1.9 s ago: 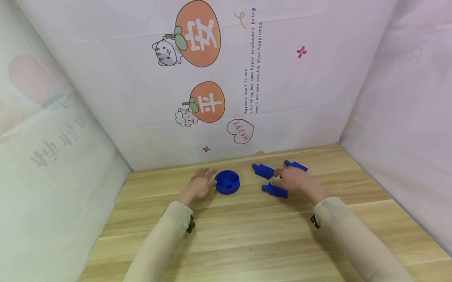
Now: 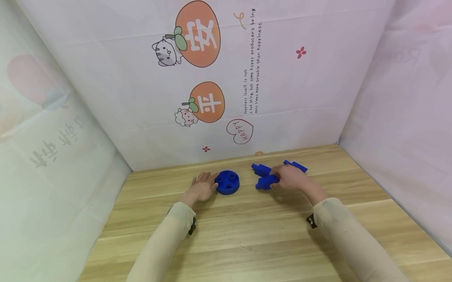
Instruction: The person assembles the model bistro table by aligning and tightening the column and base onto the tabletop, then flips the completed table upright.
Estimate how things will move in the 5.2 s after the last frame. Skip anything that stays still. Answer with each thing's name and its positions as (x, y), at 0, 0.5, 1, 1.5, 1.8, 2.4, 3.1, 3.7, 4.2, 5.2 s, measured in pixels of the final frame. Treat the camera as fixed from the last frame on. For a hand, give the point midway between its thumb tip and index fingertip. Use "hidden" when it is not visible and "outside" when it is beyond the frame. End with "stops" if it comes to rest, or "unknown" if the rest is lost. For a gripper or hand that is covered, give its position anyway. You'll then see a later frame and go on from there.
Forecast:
blue leg with threaded peg: (268, 182) (261, 179) (250, 174) (237, 173) (233, 176) (231, 178) (227, 179) (225, 179) (224, 178) (228, 177)
right hand: (275, 182) (267, 177) (255, 173) (242, 174) (238, 176) (234, 177) (231, 180) (227, 180) (229, 178) (231, 174)

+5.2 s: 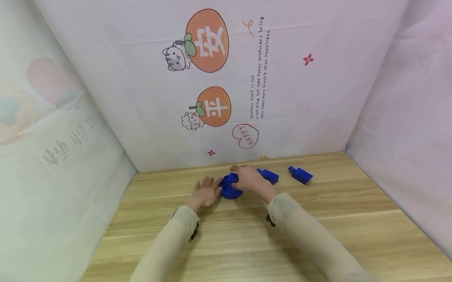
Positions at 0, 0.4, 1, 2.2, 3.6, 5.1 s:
blue leg with threaded peg: (232, 181) (233, 182) (233, 183) (232, 184) (231, 186) (223, 184)
right hand: (236, 178) (237, 181) (236, 181) (236, 185) (263, 172) (267, 174)

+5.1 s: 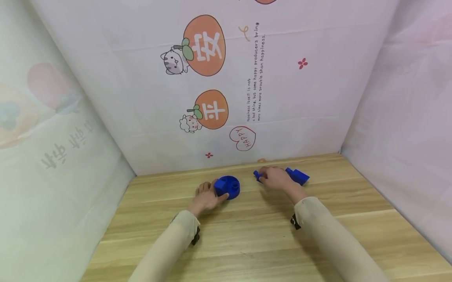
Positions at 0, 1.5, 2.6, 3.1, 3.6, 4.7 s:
blue leg with threaded peg: (260, 175) (263, 176) (261, 174) (257, 172) (252, 174) (241, 177)
right hand: (264, 175) (273, 179) (268, 173) (262, 170) (257, 171) (244, 180)

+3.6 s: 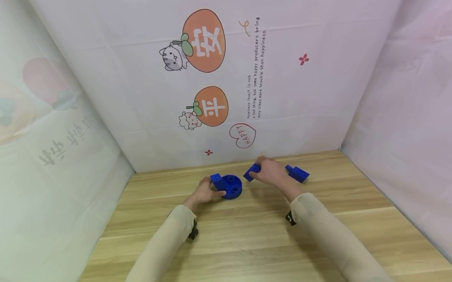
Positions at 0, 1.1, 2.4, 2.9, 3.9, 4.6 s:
blue leg with threaded peg: (252, 172) (241, 175) (237, 180) (235, 181) (232, 180) (232, 178)
right hand: (257, 169) (244, 177) (240, 180) (241, 183) (235, 180) (236, 177)

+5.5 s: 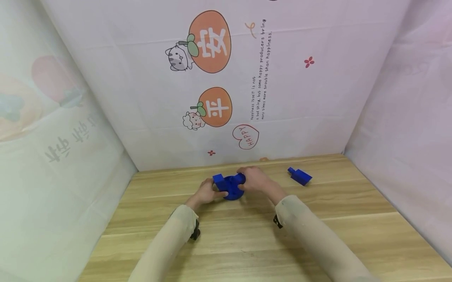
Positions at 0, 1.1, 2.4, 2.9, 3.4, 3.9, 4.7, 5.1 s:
blue leg with threaded peg: (220, 183) (221, 183) (222, 181) (221, 180) (221, 175) (222, 172) stops
blue leg with threaded peg: (239, 179) (240, 183) (239, 184) (238, 184) (232, 183) (229, 185) stops
right hand: (242, 180) (243, 184) (249, 180) (266, 173) (272, 174) (277, 175) (281, 174) (286, 172)

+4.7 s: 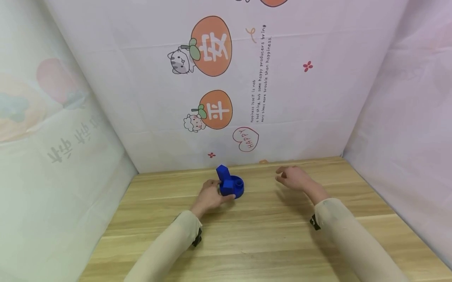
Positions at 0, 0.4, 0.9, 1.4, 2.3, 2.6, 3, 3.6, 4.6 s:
blue leg with threaded peg: (301, 177) (301, 177) (301, 177) (298, 177) (297, 177) (296, 175) (292, 174) (283, 172) (268, 174)
right hand: (281, 175) (286, 174) (297, 171) (306, 175) (310, 185) (306, 179) (298, 173) (287, 169) (271, 170)

